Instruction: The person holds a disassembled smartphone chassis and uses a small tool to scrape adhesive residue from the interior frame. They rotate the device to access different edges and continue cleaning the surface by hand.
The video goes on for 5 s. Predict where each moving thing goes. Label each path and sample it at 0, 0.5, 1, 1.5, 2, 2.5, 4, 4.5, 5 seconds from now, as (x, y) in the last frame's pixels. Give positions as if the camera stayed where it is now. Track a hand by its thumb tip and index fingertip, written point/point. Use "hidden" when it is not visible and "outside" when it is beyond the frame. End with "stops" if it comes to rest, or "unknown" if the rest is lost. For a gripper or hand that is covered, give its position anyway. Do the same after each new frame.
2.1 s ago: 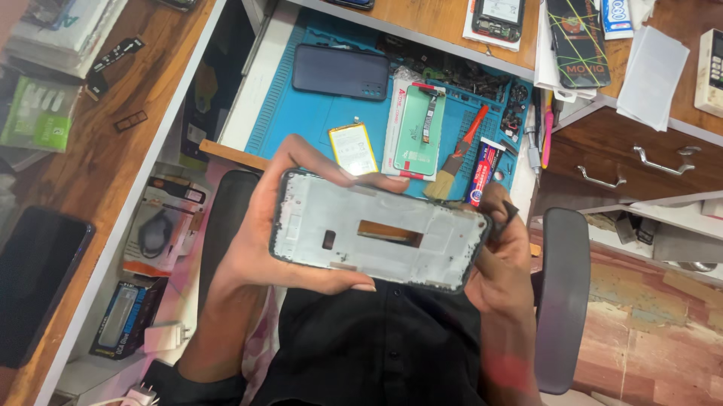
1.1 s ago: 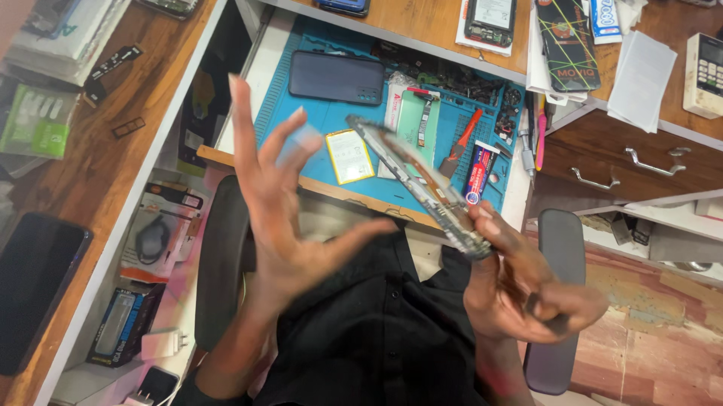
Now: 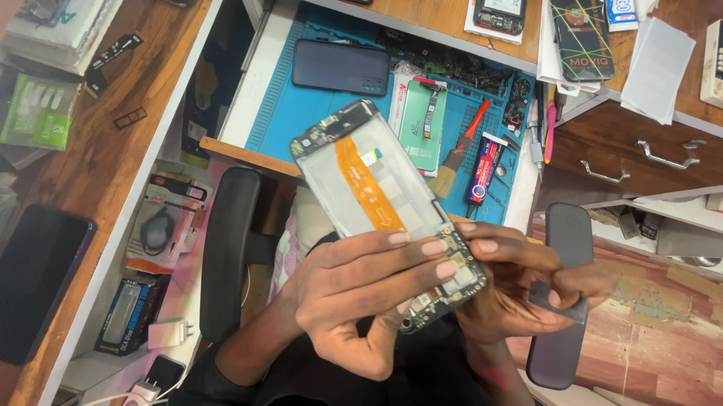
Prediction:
disassembled smartphone chassis: (390, 214) (435, 220) (439, 228) (451, 222) (448, 226) (445, 228) (438, 242) stops
small dark scraping blade: (559, 301) (540, 259) (518, 247) (534, 247) (534, 241) (531, 240) (531, 257) stops
left hand: (381, 288)/(368, 306) (453, 272)/(438, 244) (415, 261)/(427, 174) (428, 276)/(409, 164) (460, 277)/(456, 219) (456, 273)/(442, 241) (473, 287)/(463, 240) (472, 296)/(460, 243) (457, 279)/(466, 239)
right hand: (465, 259)/(550, 268) (438, 283)/(526, 244) (413, 281)/(509, 228) (465, 281)/(528, 236) (499, 279)/(517, 233) (507, 224)/(520, 232) (508, 260)/(511, 259) (514, 247)/(513, 260) (517, 244)/(514, 248)

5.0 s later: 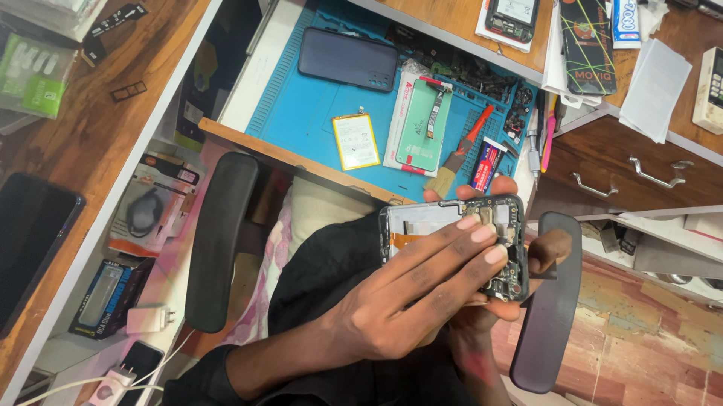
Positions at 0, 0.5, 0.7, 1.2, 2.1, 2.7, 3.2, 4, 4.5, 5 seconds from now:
disassembled smartphone chassis: (454, 245) (454, 244) (451, 240) (436, 222) (441, 243) (423, 294) (400, 274) (393, 221) (405, 221) (421, 230)
small dark scraping blade: (543, 271) (543, 269) (541, 261) (519, 222) hidden hidden hidden (523, 211) (461, 212) (379, 213)
left hand: (475, 284)/(492, 245) (482, 287)/(500, 244) (479, 286)/(499, 241) (461, 261)/(479, 202) (416, 375)/(463, 209) (428, 258)/(469, 215) (445, 260)/(467, 193) (280, 175)/(435, 161) (312, 146)/(424, 184) (327, 161)/(441, 191)
right hand: (531, 253)/(526, 257) (514, 270)/(514, 254) (502, 258)/(497, 230) (507, 205)/(490, 183) (550, 217)/(480, 165) (502, 214)/(445, 202) (459, 214)/(435, 189) (478, 212)/(512, 205) (513, 200)/(498, 200) (402, 220)/(399, 196)

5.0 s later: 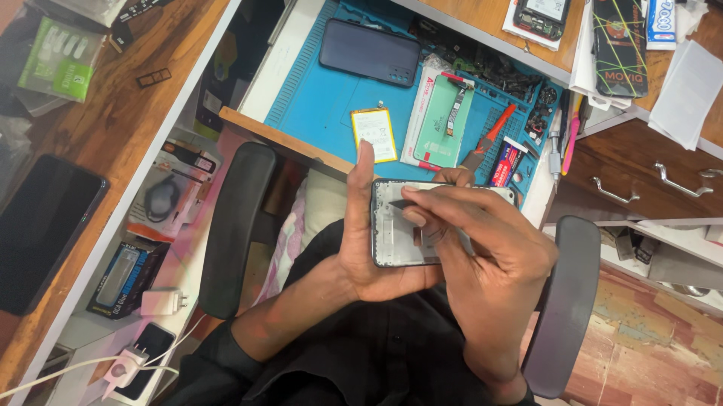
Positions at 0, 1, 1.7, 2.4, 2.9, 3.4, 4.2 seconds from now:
disassembled smartphone chassis: (441, 223) (446, 233) (440, 233) (448, 238) stops
small dark scraping blade: (401, 204) (388, 205) (380, 232) (394, 232) stops
left hand: (349, 151)/(463, 185) (380, 168)/(483, 202) (382, 168)/(472, 202) (402, 172)/(462, 214) (403, 178)/(486, 217) (399, 176)/(477, 213) (403, 184)/(479, 226)
right hand: (423, 212)/(422, 187) (400, 222)/(409, 195) (390, 245)/(397, 217) (404, 242)/(411, 218) stops

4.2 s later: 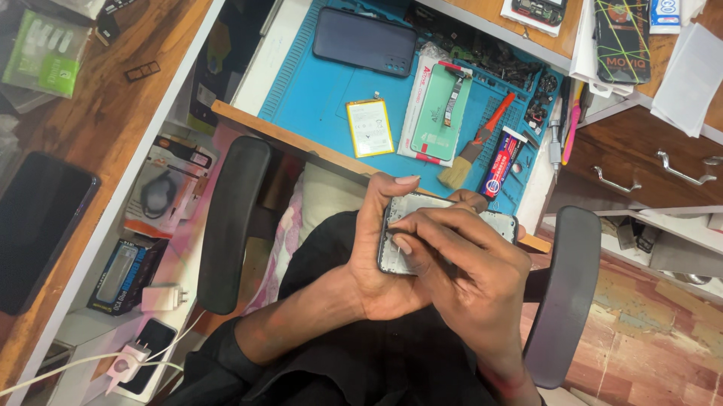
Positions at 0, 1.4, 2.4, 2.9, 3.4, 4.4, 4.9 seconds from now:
small dark scraping blade: (391, 231) (386, 256) (393, 237) (387, 236) (397, 230) stops
left hand: (398, 179)/(476, 221) (403, 172)/(474, 214) (404, 174)/(471, 205) (398, 176)/(460, 205) (408, 171)/(470, 201) (409, 168)/(470, 204) (406, 168)/(474, 178)
right hand: (400, 242)/(406, 218) (399, 262)/(401, 240) (400, 246)/(407, 223) (399, 247)/(404, 225) (403, 239)/(412, 217) stops

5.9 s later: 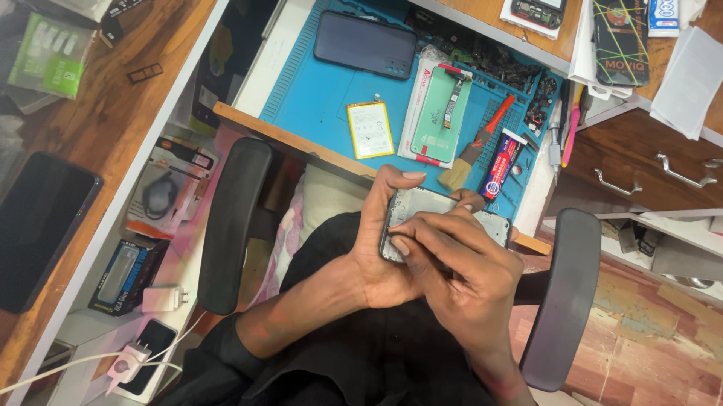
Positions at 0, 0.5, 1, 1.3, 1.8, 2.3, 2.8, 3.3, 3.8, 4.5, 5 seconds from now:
small dark scraping blade: (392, 235) (397, 233) (388, 250) (395, 236) (397, 240) (391, 255) (393, 241) (391, 258) (395, 244) stops
right hand: (398, 243)/(406, 221) (405, 242)/(411, 219) (398, 255)/(402, 236) (401, 244)/(408, 221) (406, 250)/(412, 230) (401, 260)/(404, 241) (400, 250)/(409, 229) (398, 262)/(404, 244) (402, 253)/(409, 231) (399, 251)/(406, 231) (405, 248)/(409, 227)

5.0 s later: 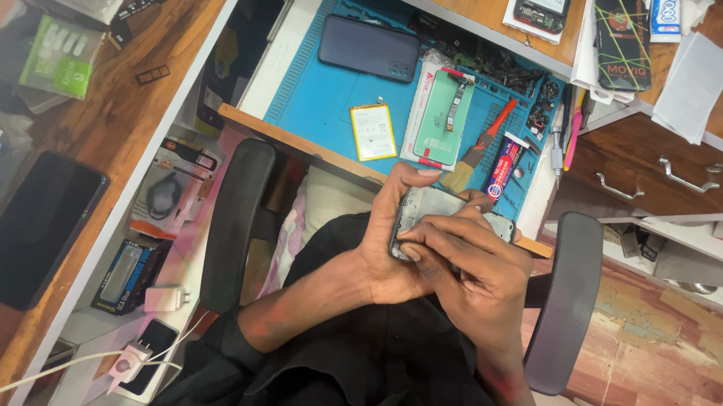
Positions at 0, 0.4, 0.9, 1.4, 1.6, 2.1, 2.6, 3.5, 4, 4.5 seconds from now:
disassembled smartphone chassis: (451, 231) (448, 229) (452, 232) (449, 230) (451, 235) (440, 233) (448, 202) (433, 167) (441, 221) (434, 235)
small dark scraping blade: (400, 241) (394, 242) (398, 253) hidden hidden hidden hidden hidden (467, 168) (455, 167)
left hand: (422, 171)/(475, 207) (415, 163)/(465, 212) (416, 169)/(476, 205) (427, 160)/(456, 214) (427, 168)/(463, 215) (416, 143)/(471, 213) (366, 123)/(494, 166) (380, 145)/(467, 145) (388, 175)/(475, 214) (416, 180)/(476, 208)
right hand: (409, 249)/(414, 228) (403, 251)/(411, 228) (402, 261)/(411, 238) (437, 248)/(425, 232) (475, 228)/(461, 218) (545, 220)/(577, 222) (495, 229)/(491, 232) (458, 228)/(466, 225) (476, 183)/(485, 165) (458, 184)/(472, 162)

